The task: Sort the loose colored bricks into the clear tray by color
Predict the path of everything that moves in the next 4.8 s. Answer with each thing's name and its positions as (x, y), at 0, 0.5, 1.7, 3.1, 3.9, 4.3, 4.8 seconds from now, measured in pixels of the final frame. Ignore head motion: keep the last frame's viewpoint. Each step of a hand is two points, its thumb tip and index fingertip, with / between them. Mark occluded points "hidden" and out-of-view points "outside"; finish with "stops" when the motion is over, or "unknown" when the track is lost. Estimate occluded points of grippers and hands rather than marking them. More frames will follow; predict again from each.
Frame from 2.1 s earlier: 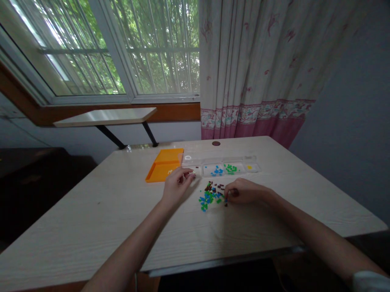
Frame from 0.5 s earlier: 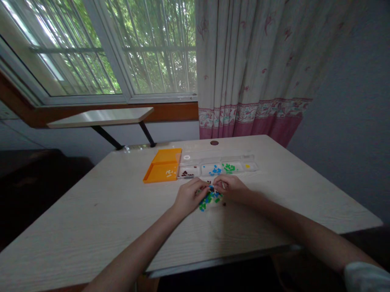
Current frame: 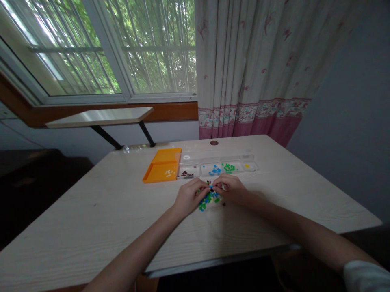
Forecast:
small blue brick: (211, 187) (223, 172) (223, 168) hidden hidden hidden hidden
small green brick: hidden hidden hidden (208, 186) (217, 177) (222, 171) (225, 169)
left hand: (209, 189)/(209, 190) (195, 182)/(195, 183) (197, 191)/(198, 193) (210, 187)/(207, 191) (202, 187)/(204, 189) (202, 193)/(209, 191) (203, 193)/(207, 193)
right hand: (215, 188)/(213, 187) (226, 175)/(225, 174) (225, 170)/(223, 170) (212, 189)/(210, 188) (219, 180)/(218, 180) (226, 174)/(224, 173) (228, 172)/(226, 171)

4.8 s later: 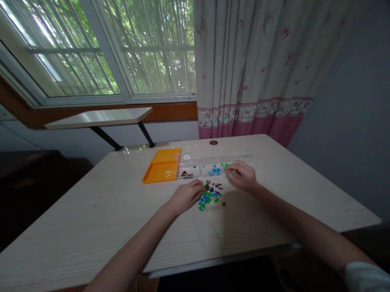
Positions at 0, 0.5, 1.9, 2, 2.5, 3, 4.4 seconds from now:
small green brick: (224, 169) (232, 162) hidden hidden hidden hidden hidden
small green brick: hidden hidden (220, 172) (220, 172) (221, 171) (226, 166) hidden
right hand: (228, 171)/(226, 171) (235, 162)/(233, 161) (224, 175)/(221, 172) (224, 174)/(222, 171) (225, 174)/(222, 171) (229, 169)/(226, 166) (213, 193)/(211, 192)

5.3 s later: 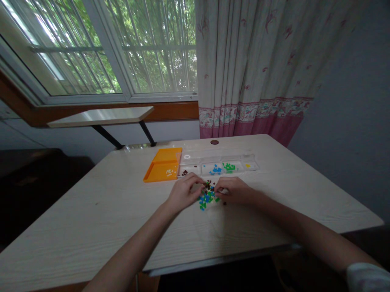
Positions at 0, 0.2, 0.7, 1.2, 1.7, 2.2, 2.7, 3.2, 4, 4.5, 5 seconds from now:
small brown brick: (205, 183) (199, 176) (197, 174) (188, 171) hidden hidden hidden hidden hidden hidden hidden
small green brick: hidden hidden hidden hidden hidden (212, 190) (211, 188) (211, 188) (222, 171) (222, 171) (236, 160)
left hand: (203, 186)/(205, 185) (197, 180)/(198, 177) (194, 178)/(195, 175) (189, 173)/(187, 172) (192, 174)/(192, 173) (210, 193)/(211, 190) (206, 191)/(209, 189) (207, 191)/(208, 189) (201, 188)/(205, 186) (200, 187)/(202, 186) (199, 187)/(201, 186)
right hand: (217, 195)/(216, 194) (222, 201)/(217, 199) (222, 201)/(216, 201) (222, 201)/(217, 201) (219, 196)/(215, 194) (215, 194)/(214, 191) (214, 193)/(212, 186) (214, 191)/(212, 188) (225, 174)/(223, 171) (225, 174)/(223, 171) (239, 162)/(239, 160)

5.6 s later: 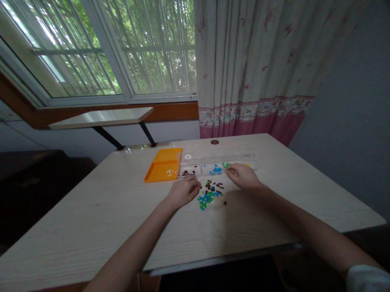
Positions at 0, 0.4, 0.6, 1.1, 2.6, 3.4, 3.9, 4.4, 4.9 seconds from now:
small brown brick: hidden hidden hidden (210, 187) (196, 173) hidden hidden hidden hidden
left hand: (198, 188)/(201, 187) (204, 190)/(206, 190) (206, 191)/(208, 192) (207, 191)/(209, 189) (194, 177)/(195, 175) (190, 175)/(192, 172) (210, 192)/(211, 189) stops
right hand: (228, 172)/(226, 172) (215, 187)/(214, 186) (214, 191)/(212, 187) (214, 191)/(212, 188) (221, 193)/(218, 194) (219, 190)/(217, 189) (214, 191)/(215, 189) (214, 191)/(212, 186) (214, 192)/(211, 189)

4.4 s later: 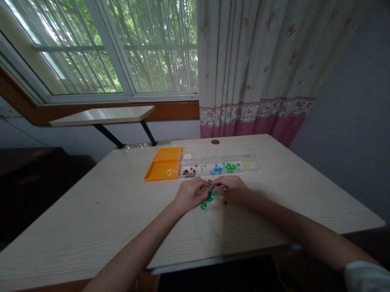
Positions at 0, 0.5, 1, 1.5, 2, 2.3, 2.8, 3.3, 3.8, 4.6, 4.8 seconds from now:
small blue brick: (211, 187) (212, 187) (221, 173) (222, 171) (221, 165) hidden hidden hidden hidden hidden hidden
left hand: (208, 190)/(209, 188) (209, 191)/(210, 189) (196, 196)/(198, 196) (197, 198)/(200, 197) (196, 198)/(198, 197) (198, 198)/(199, 196) (198, 198)/(201, 196) (200, 183)/(201, 186) (209, 186)/(208, 192) (211, 188)/(209, 191) (205, 186)/(207, 186)
right hand: (214, 191)/(212, 186) (214, 192)/(211, 189) (223, 177)/(221, 174) (225, 174)/(223, 172) (223, 167)/(221, 165) (224, 167)/(222, 165) (216, 187)/(214, 188) (213, 191)/(210, 191) (213, 189)/(210, 187) (214, 188)/(212, 188) (217, 182)/(216, 181)

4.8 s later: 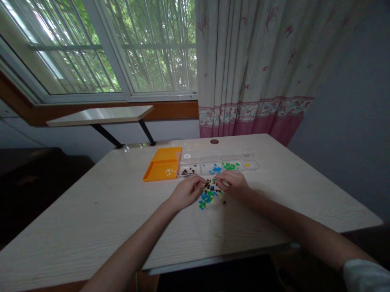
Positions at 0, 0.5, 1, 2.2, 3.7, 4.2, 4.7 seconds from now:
small green brick: (213, 180) (220, 171) (225, 165) hidden hidden hidden hidden
small green brick: hidden hidden hidden hidden (209, 187) (218, 176) (223, 172)
left hand: (204, 186)/(206, 186) (200, 191)/(202, 192) (201, 191)/(202, 192) (199, 190)/(202, 190) (210, 189)/(208, 189) (201, 193)/(202, 194) (199, 195)/(202, 195)
right hand: (217, 181)/(215, 181) (223, 173)/(221, 173) (229, 168)/(226, 167) (219, 183)/(215, 184) (213, 190)/(212, 189) (221, 179)/(219, 180) (226, 174)/(223, 174)

